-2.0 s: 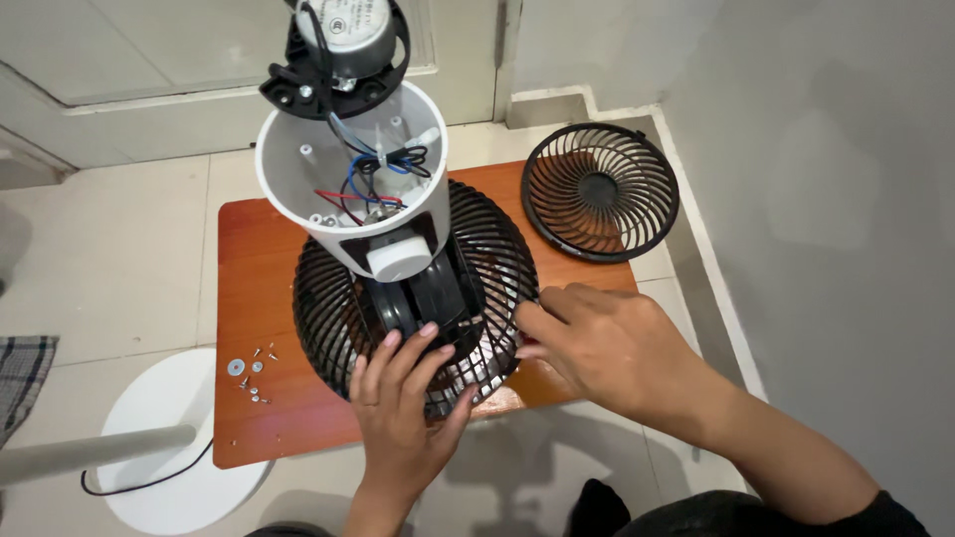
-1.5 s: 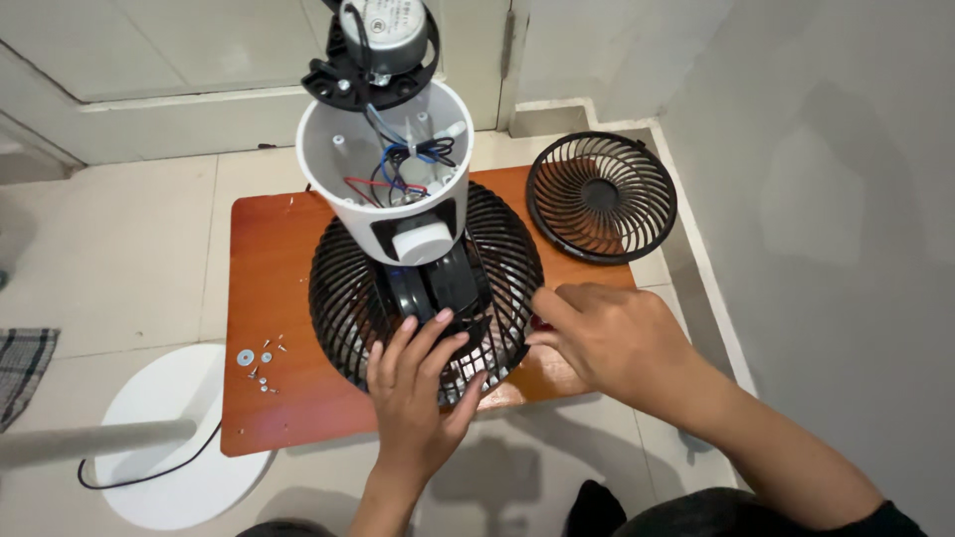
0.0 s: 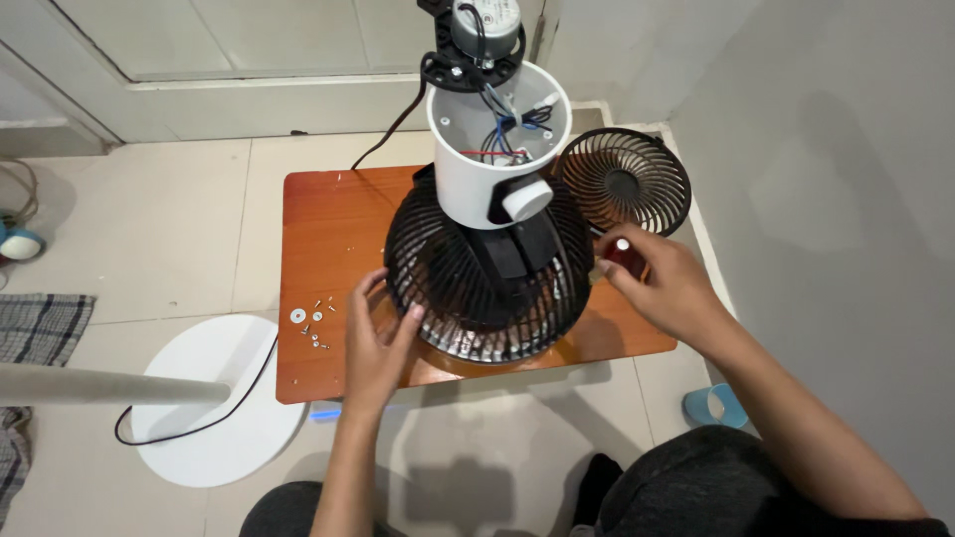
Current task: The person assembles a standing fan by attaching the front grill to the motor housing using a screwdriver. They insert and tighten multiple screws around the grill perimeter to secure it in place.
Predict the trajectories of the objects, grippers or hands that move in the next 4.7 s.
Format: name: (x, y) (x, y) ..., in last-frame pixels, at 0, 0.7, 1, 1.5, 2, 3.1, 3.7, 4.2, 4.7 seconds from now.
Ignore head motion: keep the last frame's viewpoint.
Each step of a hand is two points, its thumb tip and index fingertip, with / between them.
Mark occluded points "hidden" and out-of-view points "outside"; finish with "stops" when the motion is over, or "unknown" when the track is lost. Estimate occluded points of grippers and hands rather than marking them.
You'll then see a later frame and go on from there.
fan head with white housing and black grill: (492, 209) (509, 218) (526, 219) (515, 213) stops
red and yellow screwdriver: (619, 257) (673, 261) (591, 290) (551, 291) (487, 288) (475, 289) (490, 295) (514, 291) (516, 293)
small silver screw: hidden hidden hidden hidden hidden hidden (448, 326) (460, 338) (466, 333)
left hand: (419, 309)/(385, 271) (457, 348)/(416, 318) (477, 371)/(456, 343) (391, 311)/(381, 289) (307, 320)/(303, 304) (351, 299)/(346, 296) (446, 336)/(439, 321) (457, 341)/(450, 329) (457, 348)/(458, 331)
right hand: (601, 265)/(604, 252) (680, 251)/(678, 247) (601, 288)/(598, 272) (570, 292)/(564, 273) (506, 302)/(497, 274) (485, 307)/(479, 276) (497, 313)/(495, 284) (527, 298)/(525, 276) (531, 298)/(528, 278)

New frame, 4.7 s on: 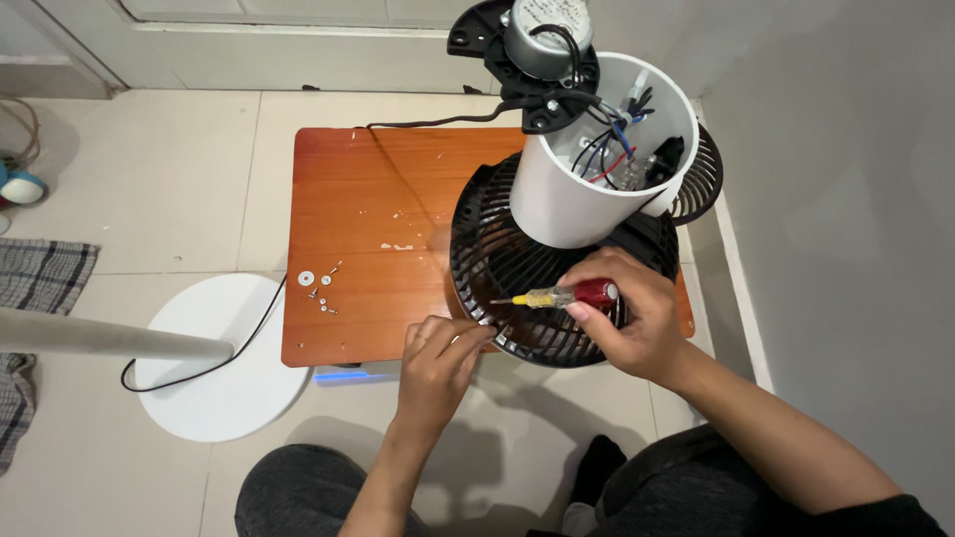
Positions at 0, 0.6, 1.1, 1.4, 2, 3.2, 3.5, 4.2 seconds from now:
red and yellow screwdriver: (560, 297) (558, 299) (529, 319) (521, 321) (517, 320) (510, 318) (509, 312) (503, 302)
left hand: (482, 344)/(487, 328) (482, 342)/(488, 330) (493, 348)/(473, 314) (498, 350)/(475, 314) (492, 346)/(473, 314) (486, 341)/(468, 308) (530, 375)/(468, 281) (528, 361)/(469, 250)
right hand: (575, 304)/(574, 283) (571, 307)/(571, 285) (535, 334)/(533, 310) (514, 340)/(517, 318) (514, 336)/(517, 315) (504, 326)/(503, 297) (521, 319)/(490, 283) (489, 312)/(516, 288)

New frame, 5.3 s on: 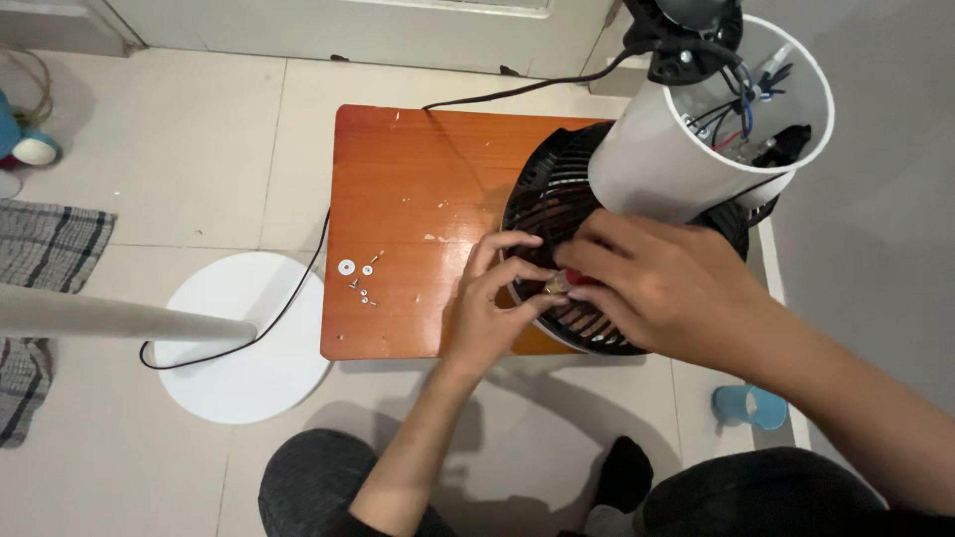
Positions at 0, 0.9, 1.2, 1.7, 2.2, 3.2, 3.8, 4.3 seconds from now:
left hand: (556, 301)/(548, 280) (562, 300)/(548, 273) (556, 301)/(548, 277) (543, 284)/(547, 268) (556, 298)/(542, 277) stops
right hand: (574, 300)/(572, 264) (551, 277)/(613, 262) (592, 287)/(587, 260) (562, 283)/(624, 273) (575, 284)/(577, 246) (576, 289)/(583, 262) (542, 280)/(599, 257) (580, 287)/(591, 261)

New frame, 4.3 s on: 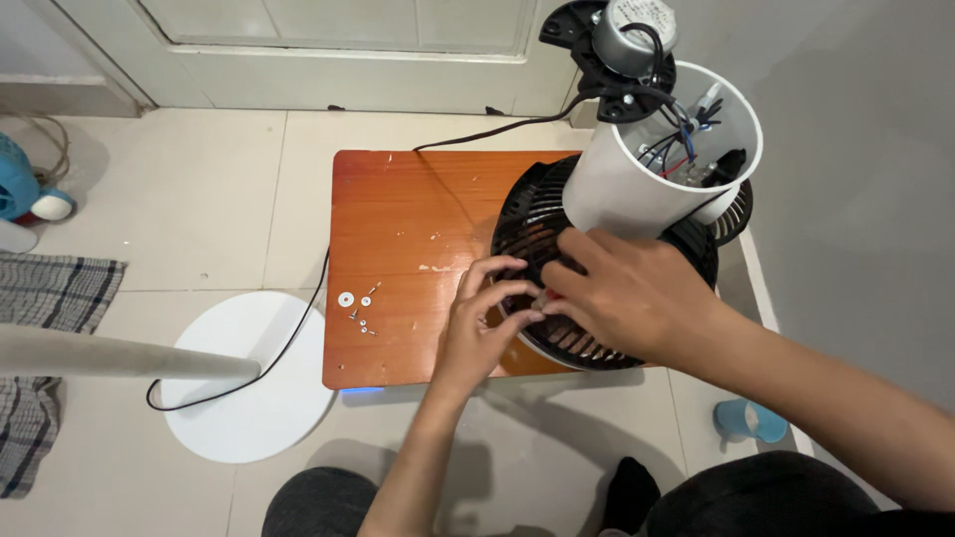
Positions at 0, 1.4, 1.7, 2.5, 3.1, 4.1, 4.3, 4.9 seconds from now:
left hand: (538, 317)/(534, 294) (502, 324)/(511, 288) (513, 331)/(515, 300) (529, 337)/(513, 302) (545, 322)/(527, 301) (534, 319)/(527, 295) (535, 322)/(530, 297) (542, 321)/(524, 297)
right hand: (555, 309)/(564, 284) (546, 315)/(585, 295) (548, 303)/(565, 275) (581, 316)/(577, 300) (538, 321)/(557, 287) (543, 315)/(551, 285) (554, 320)/(557, 295) (540, 311)/(561, 288)

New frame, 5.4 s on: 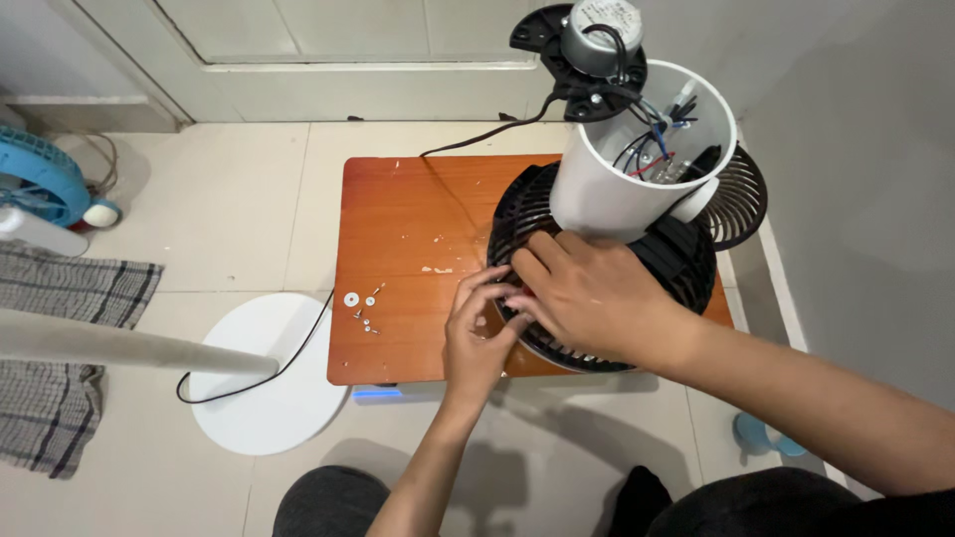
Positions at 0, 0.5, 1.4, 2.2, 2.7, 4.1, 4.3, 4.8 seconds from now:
fan head with white housing and black grill: (606, 213) (609, 221) (606, 219) (606, 219) (606, 219) (558, 223) (552, 219) (563, 215)
red and yellow screwdriver: hidden (528, 311) (539, 293) (623, 278) (741, 252) (704, 314) (691, 251) (693, 326)
small silver screw: hidden hidden hidden hidden hidden hidden (459, 310) (455, 261)
left hand: (529, 318)/(517, 294) (538, 320)/(524, 302) (377, 344)/(375, 326) (393, 335)/(388, 328) (493, 337)/(492, 328) (404, 246)/(401, 241) (452, 312)/(442, 304) (446, 262)/(440, 256)
right hand: (518, 306)/(542, 279) (553, 314)/(545, 297) (535, 305)/(539, 278) (632, 274)/(651, 250) (781, 220)/(772, 215) (735, 283)/(719, 278) (719, 219)/(700, 215) (708, 292)/(689, 292)

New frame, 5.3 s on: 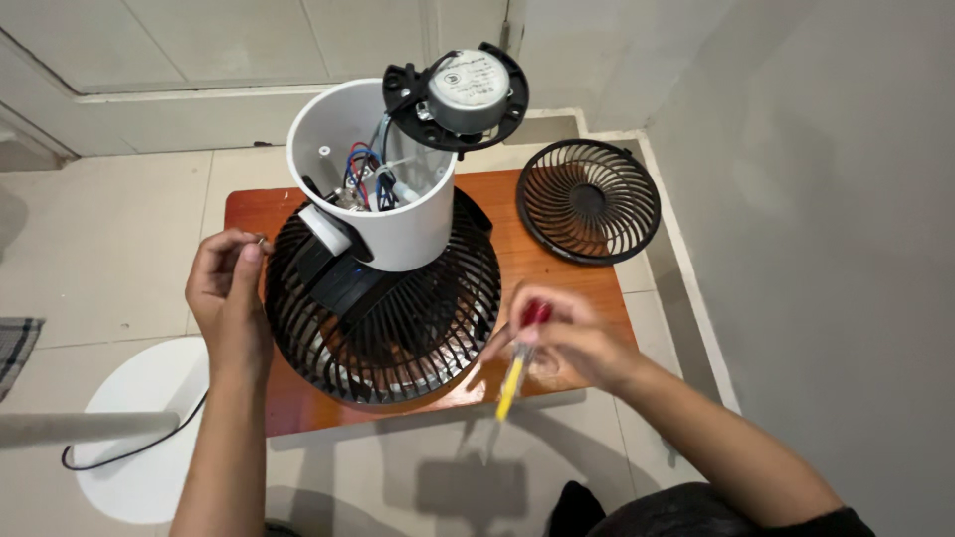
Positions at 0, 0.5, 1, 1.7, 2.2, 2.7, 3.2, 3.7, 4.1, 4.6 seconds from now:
red and yellow screwdriver: (515, 373) (590, 275) (653, 249) (611, 303) (603, 308) (580, 322) (555, 344) (556, 345) (553, 345) (538, 339)
small silver screw: (266, 246) hidden hidden (514, 326) (515, 327) hidden hidden hidden hidden hidden
left hand: (256, 247)/(252, 241) (380, 340)/(376, 326) (502, 352)/(517, 325) (504, 339)/(503, 304) (509, 339)/(506, 304) (500, 338)/(504, 306) (491, 350)/(506, 312) (492, 344)/(500, 313) (495, 341)/(501, 311) (486, 358)/(496, 323)
right hand: (524, 337)/(523, 334) (627, 245)/(626, 239) (698, 225)/(696, 218) (628, 298)/(634, 284) (618, 302)/(626, 287) (582, 339)/(587, 317) (563, 357)/(562, 346) (564, 367)/(566, 352) (560, 368)/(560, 352) (548, 357)/(544, 345)

